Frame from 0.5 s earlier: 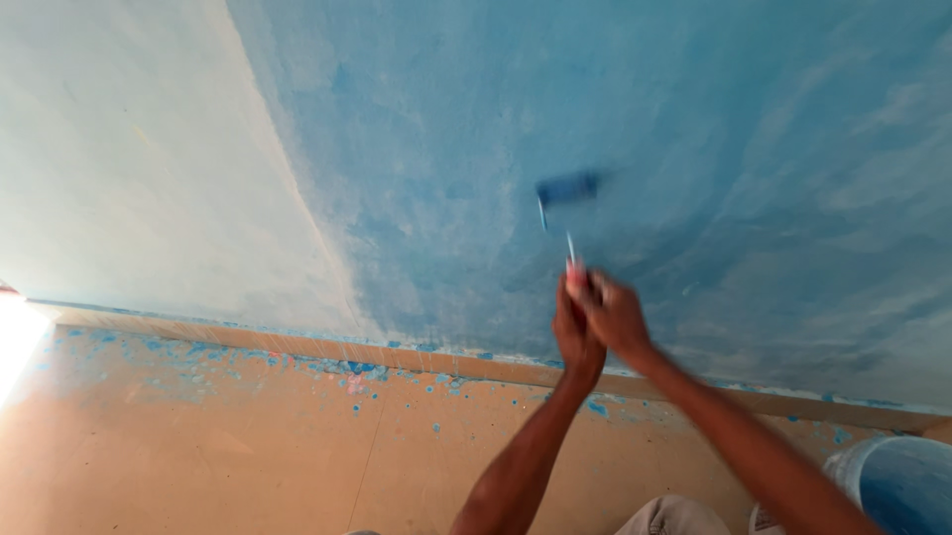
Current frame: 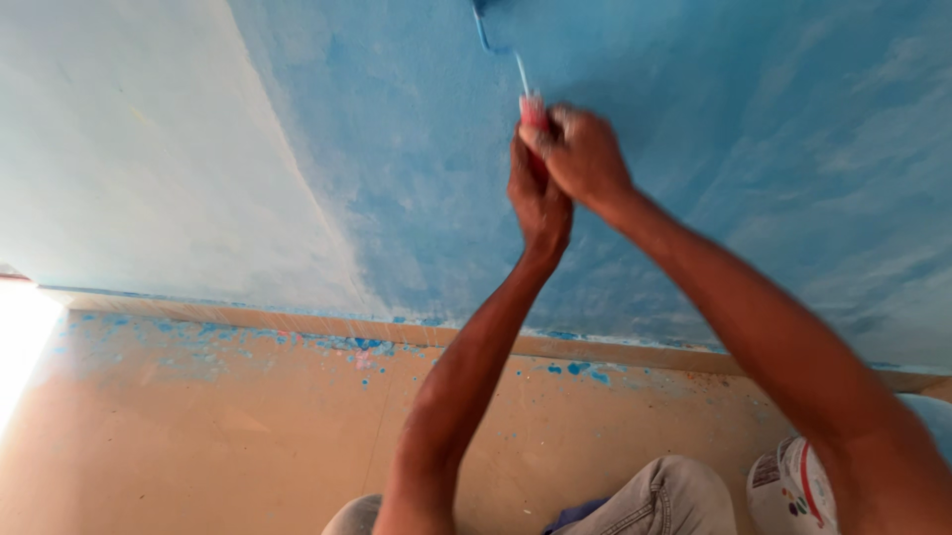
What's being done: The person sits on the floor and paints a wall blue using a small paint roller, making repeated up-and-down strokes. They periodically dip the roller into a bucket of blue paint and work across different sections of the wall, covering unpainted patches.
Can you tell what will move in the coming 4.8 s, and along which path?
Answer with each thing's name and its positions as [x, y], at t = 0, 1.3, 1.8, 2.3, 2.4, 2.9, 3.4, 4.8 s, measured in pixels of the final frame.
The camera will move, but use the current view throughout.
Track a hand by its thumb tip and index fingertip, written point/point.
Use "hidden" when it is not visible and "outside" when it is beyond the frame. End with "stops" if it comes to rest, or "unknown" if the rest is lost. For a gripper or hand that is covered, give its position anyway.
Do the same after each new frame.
small paint roller with red handle: [521, 68] [516, 56] [591, 268] [541, 183] [491, 139] [503, 156] [645, 274] [575, 318]
left hand: [558, 157]/[526, 121] [559, 136]/[550, 119] [605, 310]/[596, 286] [585, 237]/[575, 208] [549, 193]/[537, 165] [563, 209]/[547, 184] [678, 309]/[678, 292] [584, 347]/[575, 325]
right hand: [524, 131]/[538, 143] [528, 122]/[550, 130] [588, 308]/[592, 301] [562, 232]/[579, 227] [525, 190]/[545, 186] [540, 209]/[557, 202] [665, 313]/[682, 309] [563, 337]/[564, 332]

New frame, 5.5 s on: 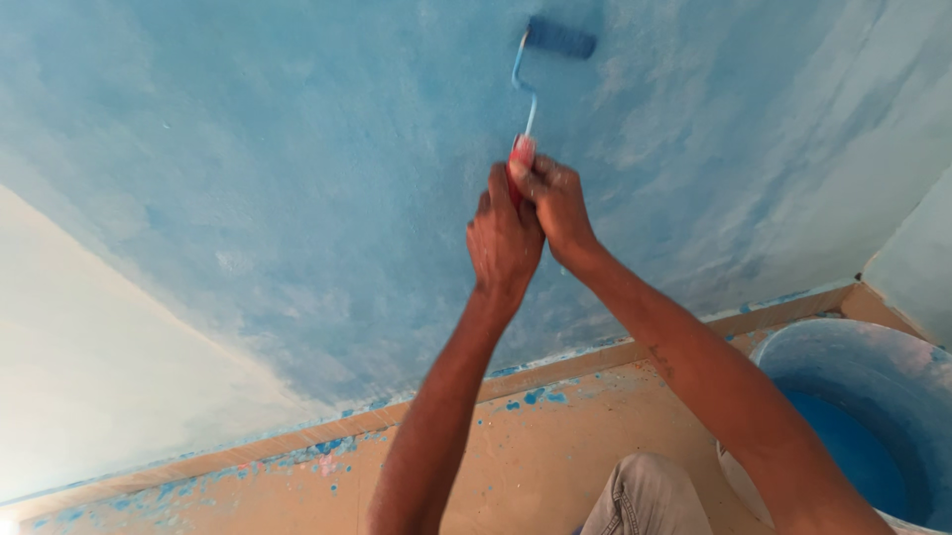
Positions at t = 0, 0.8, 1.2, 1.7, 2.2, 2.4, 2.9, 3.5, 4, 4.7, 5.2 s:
small paint roller with red handle: [533, 104] [422, 332] [467, 172] [531, 204] [442, 344] [419, 356] [555, 212] [524, 261] [484, 348] [399, 288] [444, 324]
left hand: [521, 199]/[503, 173] [418, 382]/[405, 360] [478, 244]/[453, 215] [555, 261]/[532, 235] [415, 393]/[408, 363] [392, 411]/[383, 384] [556, 275]/[534, 247] [523, 315]/[510, 300] [511, 379]/[512, 373] [437, 310]/[444, 311] [469, 341]/[473, 343]
right hand: [515, 170]/[511, 187] [405, 362]/[402, 368] [461, 221]/[459, 231] [535, 246]/[537, 249] [416, 359]/[405, 361] [392, 376]/[381, 379] [544, 252]/[537, 258] [513, 300]/[515, 305] [620, 433]/[644, 408] [632, 445]/[646, 418] [626, 436]/[641, 410]

